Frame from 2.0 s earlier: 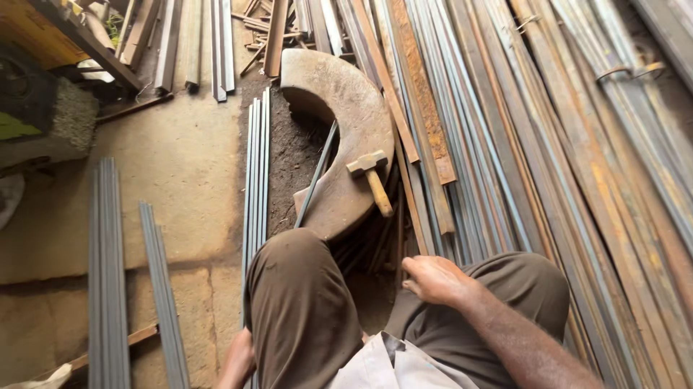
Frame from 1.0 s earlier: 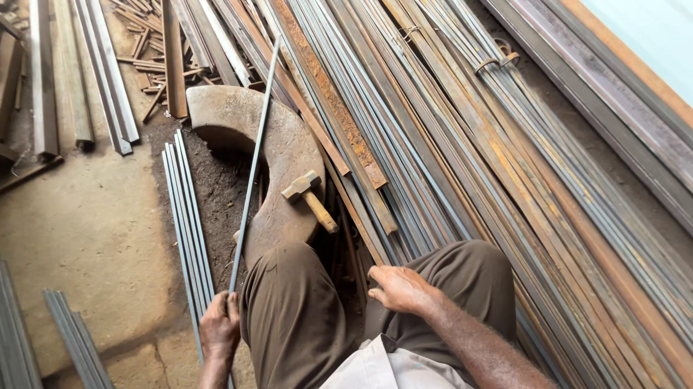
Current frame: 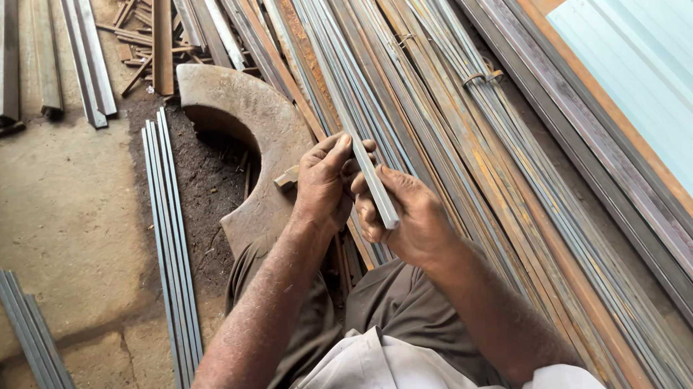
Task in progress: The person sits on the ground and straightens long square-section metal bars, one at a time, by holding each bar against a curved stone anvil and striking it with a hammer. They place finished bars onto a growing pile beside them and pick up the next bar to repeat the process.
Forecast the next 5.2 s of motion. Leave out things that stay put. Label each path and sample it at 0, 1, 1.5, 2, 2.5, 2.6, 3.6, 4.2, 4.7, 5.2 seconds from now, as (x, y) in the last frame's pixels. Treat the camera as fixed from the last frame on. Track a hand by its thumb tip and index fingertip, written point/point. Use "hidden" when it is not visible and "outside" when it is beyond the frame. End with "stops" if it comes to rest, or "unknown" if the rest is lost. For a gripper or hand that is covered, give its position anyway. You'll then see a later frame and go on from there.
long grey square metal bar: (344, 119) (353, 104) (267, 150) (267, 169) (268, 171) (268, 171) (246, 203) (294, 134) (349, 100) (357, 95)
hammer with wooden handle: (289, 180) (289, 180) (289, 180) (295, 188) (298, 137) (280, 152) (291, 208) (286, 198) stops
left hand: (344, 138)/(359, 141) (345, 114)/(353, 114) (220, 263)/(223, 258) (215, 299)/(214, 304) (216, 307)/(216, 310) (216, 306)/(216, 308) (192, 330)/(191, 338) (287, 205)/(297, 210) (350, 127)/(367, 136) (351, 118)/(364, 133)
right hand: (391, 167)/(359, 188) (394, 149)/(371, 171) (327, 247)/(327, 244) (303, 200)/(308, 207) (295, 167)/(303, 159) (290, 176)/(298, 166) (293, 230)/(303, 240) (343, 251)/(330, 255) (403, 162)/(367, 185) (408, 157)/(378, 173)

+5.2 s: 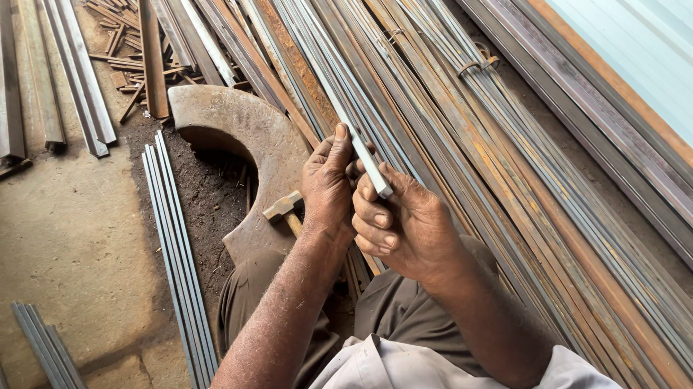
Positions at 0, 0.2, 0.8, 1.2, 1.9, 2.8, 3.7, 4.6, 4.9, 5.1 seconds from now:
long grey square metal bar: (338, 105) (326, 115) (265, 182) (269, 186) (267, 187) (241, 194) (97, 261) (221, 329) stops
hammer with wooden handle: (290, 216) (290, 216) (299, 221) (292, 198) (295, 201) (299, 219) (299, 221) (301, 219) (281, 162) (282, 158)
left hand: (337, 127)/(353, 141) (317, 128)/(335, 137) (224, 314)/(227, 320) (234, 319)/(237, 324) (231, 322)/(235, 328) (218, 333)/(219, 337) outside outside outside outside
right hand: (395, 164)/(365, 183) (373, 187)/(356, 220) (305, 237)/(317, 217) (293, 201)/(297, 212) (290, 217)/(302, 222) (307, 241)/(310, 231) outside (299, 237)/(312, 219) (295, 182)/(296, 181) (285, 179)/(300, 150)

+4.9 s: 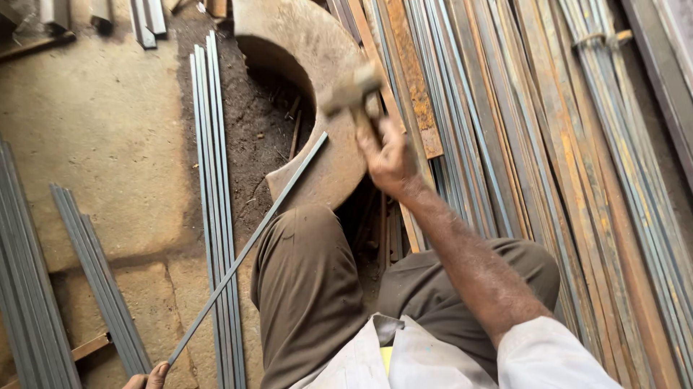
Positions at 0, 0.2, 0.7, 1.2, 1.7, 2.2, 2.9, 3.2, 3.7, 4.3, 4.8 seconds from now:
long grey square metal bar: (244, 255) (243, 255) (243, 256) (243, 258) (311, 146) (330, 109) (480, 89) (466, 80) (320, 105) (289, 180) (292, 186)
hammer with wooden handle: (357, 106) (358, 101) (340, 122) (338, 130) (346, 160) (346, 160) (346, 160) (346, 160) (346, 160) (341, 160) (377, 73)
left hand: (173, 339)/(160, 369) (172, 341)/(160, 371) (175, 347)/(161, 374) (171, 354)/(157, 375) (240, 267)/(232, 265) (285, 197)/(293, 206) (463, 126)/(484, 125) (436, 97)/(453, 110) (255, 205)/(262, 180) (220, 313)/(221, 285) (228, 316)/(225, 290)
right hand: (361, 131)/(362, 129) (350, 124)/(374, 94) (346, 148)/(355, 149) (348, 160)/(358, 148) (357, 199)/(375, 170) (380, 244)/(376, 227) (541, 183)/(478, 188) (514, 193)/(471, 221) (365, 224)/(366, 213) (342, 170)/(343, 180) (364, 120)/(371, 115)

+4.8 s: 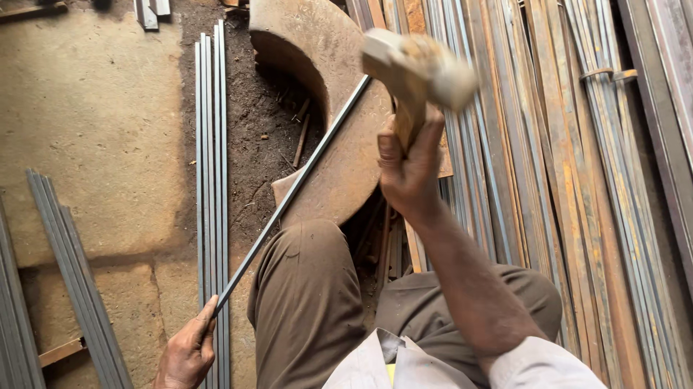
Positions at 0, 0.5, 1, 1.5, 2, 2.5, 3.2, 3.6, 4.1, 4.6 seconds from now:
long grey square metal bar: (292, 191) (301, 166) (304, 148) (392, 104) (528, 129) (534, 111) (336, 113) (337, 121) (336, 126) (332, 124)
hammer with wooden handle: (414, 95) (365, 175) (363, 178) (363, 178) (363, 178) (363, 178) (363, 178) (358, 173) (417, 107) (362, 178)
left hand: (215, 324)/(214, 296) (239, 291)/(239, 269) (232, 281)/(232, 272) (359, 193)/(362, 196) (520, 151)/(527, 169) (508, 145)/(530, 139) (268, 228)/(275, 221) (269, 236)/(275, 229) (268, 242)/(274, 235) (256, 255)/(259, 243)
right hand: (386, 138)/(392, 133) (351, 188)/(359, 194) (365, 267)/(371, 247) (389, 273)/(370, 269) (572, 221)/(510, 231) (585, 223)/(530, 235) (361, 212)/(370, 196) (350, 193)/(354, 184) (395, 157)/(404, 146) (353, 199)/(360, 205)

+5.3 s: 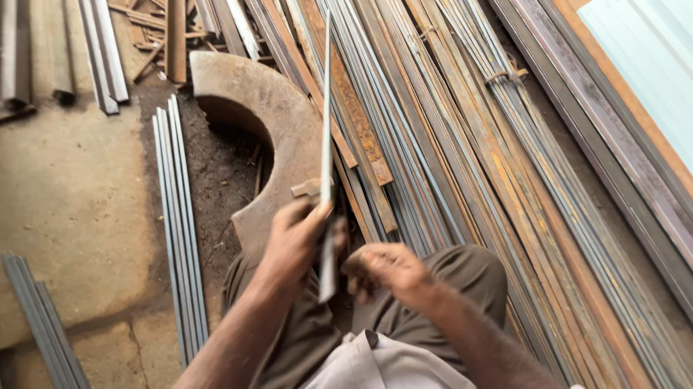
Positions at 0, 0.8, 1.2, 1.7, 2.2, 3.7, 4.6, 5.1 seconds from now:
long grey square metal bar: (327, 135) (385, 105) (385, 106) (386, 102) (386, 106) (359, 230) (229, 290) (226, 286)
left hand: (324, 207)/(331, 213) (382, 139)/(404, 133) (382, 137)/(398, 126) (361, 126)/(389, 143) (353, 131)/(389, 136) (307, 252)/(287, 257) (217, 299)/(217, 310) (214, 297)/(216, 309)
right hand: (366, 254)/(348, 268) (445, 181)/(408, 200) (403, 166)/(421, 140) (388, 134)/(407, 119) (387, 133)/(401, 120) (498, 188)/(506, 206) (327, 214)/(340, 202) (318, 193)/(317, 206)

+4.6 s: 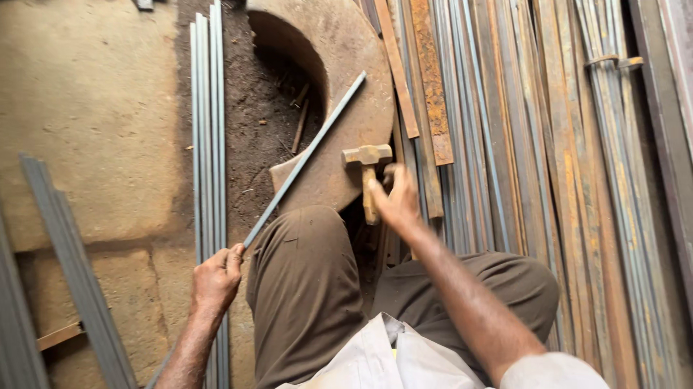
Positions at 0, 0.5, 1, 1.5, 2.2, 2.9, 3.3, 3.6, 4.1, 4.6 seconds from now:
long grey square metal bar: (251, 238) (248, 232) (250, 236) (270, 199) (324, 89) (505, 95) (533, 108) (533, 104) (545, 101) (505, 95)
hammer with wooden handle: (368, 173) (368, 160) (347, 116) (365, 172) (377, 176) stops
left hand: (239, 245)/(236, 254) (236, 242)/(235, 252) (235, 247)/(233, 266) (259, 214)/(258, 213) (260, 205)/(256, 199) (483, 125)/(494, 135) (505, 110)/(515, 116) (506, 114)/(514, 119) (513, 118)/(535, 129) (461, 90)/(474, 100)
right hand: (368, 180)/(384, 169) (367, 158)/(361, 170) (347, 141)/(355, 148) (353, 194)/(357, 204) (374, 229)/(383, 211) (535, 212)/(501, 225) (580, 195)/(515, 209) (566, 201)/(523, 217) (585, 209)/(524, 200) (540, 232)/(500, 260)

